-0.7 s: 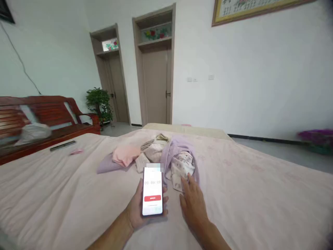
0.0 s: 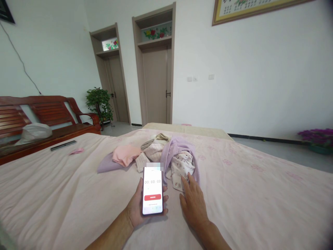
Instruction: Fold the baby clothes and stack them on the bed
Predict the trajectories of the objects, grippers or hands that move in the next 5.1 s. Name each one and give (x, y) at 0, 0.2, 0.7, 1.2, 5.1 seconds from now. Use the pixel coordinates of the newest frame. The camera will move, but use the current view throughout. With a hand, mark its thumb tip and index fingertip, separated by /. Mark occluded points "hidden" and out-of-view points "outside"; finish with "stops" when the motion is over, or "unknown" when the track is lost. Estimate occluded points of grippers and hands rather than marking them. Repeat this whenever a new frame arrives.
left hand: (145, 179)/(162, 184) (145, 179)/(162, 183) (145, 179)/(162, 183) (145, 179)/(162, 183) (132, 121)/(134, 123)

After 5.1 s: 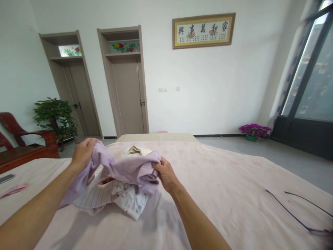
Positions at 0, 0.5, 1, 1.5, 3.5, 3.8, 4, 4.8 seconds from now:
pile of purple, pink and white baby clothes: (119, 178) (127, 186) (115, 167) (119, 176) (108, 178) stops
cream baby shirt with purple collar: (140, 151) (140, 151) (150, 157) (148, 163) hidden (164, 159) (182, 194) (180, 197)
left hand: (97, 141)/(100, 142) (134, 167)/(132, 164) (94, 127)/(95, 127) (124, 158)/(124, 154) unknown
right hand: (152, 170)/(150, 167) (177, 202)/(170, 192) (177, 197)/(173, 194) (179, 198)/(174, 195) (180, 197)/(175, 192) (200, 184)/(201, 178) (199, 185)/(195, 180) (193, 192)/(191, 181)

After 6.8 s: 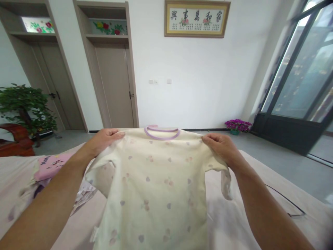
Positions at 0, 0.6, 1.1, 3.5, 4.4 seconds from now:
pile of purple, pink and white baby clothes: (51, 175) (51, 175) (51, 175) (50, 181) (54, 185)
left hand: (125, 134)/(124, 140) (157, 180)/(154, 169) (149, 194)/(145, 181) (88, 173)/(93, 166) (116, 177)/(119, 172)
right hand: (202, 138)/(201, 144) (170, 185)/(170, 174) (195, 174)/(192, 169) (176, 177)/(179, 169) (145, 212)/(143, 195)

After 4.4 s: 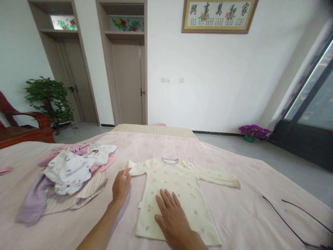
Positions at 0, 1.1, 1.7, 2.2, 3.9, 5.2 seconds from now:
cream baby shirt with purple collar: (173, 194) (168, 199) (178, 197) (180, 196) (183, 196) (181, 198)
left hand: (128, 174)/(131, 169) (142, 210)/(136, 212) (158, 210)/(160, 207) (159, 182)/(158, 172) (169, 208)/(165, 189) (159, 167)/(160, 161)
right hand: (157, 216)/(155, 197) (162, 151)/(163, 152) (175, 143)/(176, 145) (186, 148)/(186, 151) (170, 230)/(165, 233) (196, 168)/(197, 172)

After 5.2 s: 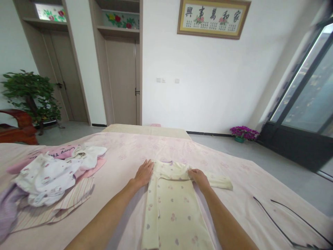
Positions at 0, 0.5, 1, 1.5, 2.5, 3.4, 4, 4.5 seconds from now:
cream baby shirt with purple collar: (174, 201) (174, 203) (173, 196) (174, 197) (175, 201) (175, 201) (175, 203) (174, 209)
left hand: (152, 171)/(154, 164) (152, 171)/(153, 164) (152, 170)/(153, 163) (152, 164)/(153, 164) (162, 173)/(159, 165) (177, 229)/(174, 204) (173, 220)/(173, 204) (165, 177)/(163, 175)
right hand: (190, 171)/(191, 175) (191, 167)/(192, 171) (159, 214)/(153, 216) (154, 221)/(148, 219) outside/(147, 221) (223, 195)/(219, 186) (224, 181)/(226, 173) (198, 197)/(197, 186)

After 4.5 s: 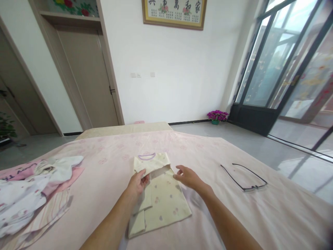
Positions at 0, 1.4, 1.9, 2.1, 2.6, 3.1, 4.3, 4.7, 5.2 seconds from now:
cream baby shirt with purple collar: (158, 192) (151, 191) (152, 190) (152, 190) (152, 190) (152, 187) (150, 183) (151, 184) (152, 190)
left hand: (146, 168)/(145, 166) (127, 164)/(124, 158) (168, 174)/(167, 164) (168, 175)/(166, 164) (141, 159)/(144, 154) (124, 168)/(121, 169) (163, 195)/(170, 195) (165, 201)/(171, 200) (162, 190)/(163, 175)
right hand: (174, 176)/(175, 168) (167, 190)/(163, 175) (165, 217)/(161, 193) outside/(158, 213) (162, 194)/(162, 179) (164, 162)/(161, 155) (159, 159)/(155, 159) (159, 158)/(159, 155) (155, 167)/(154, 159)

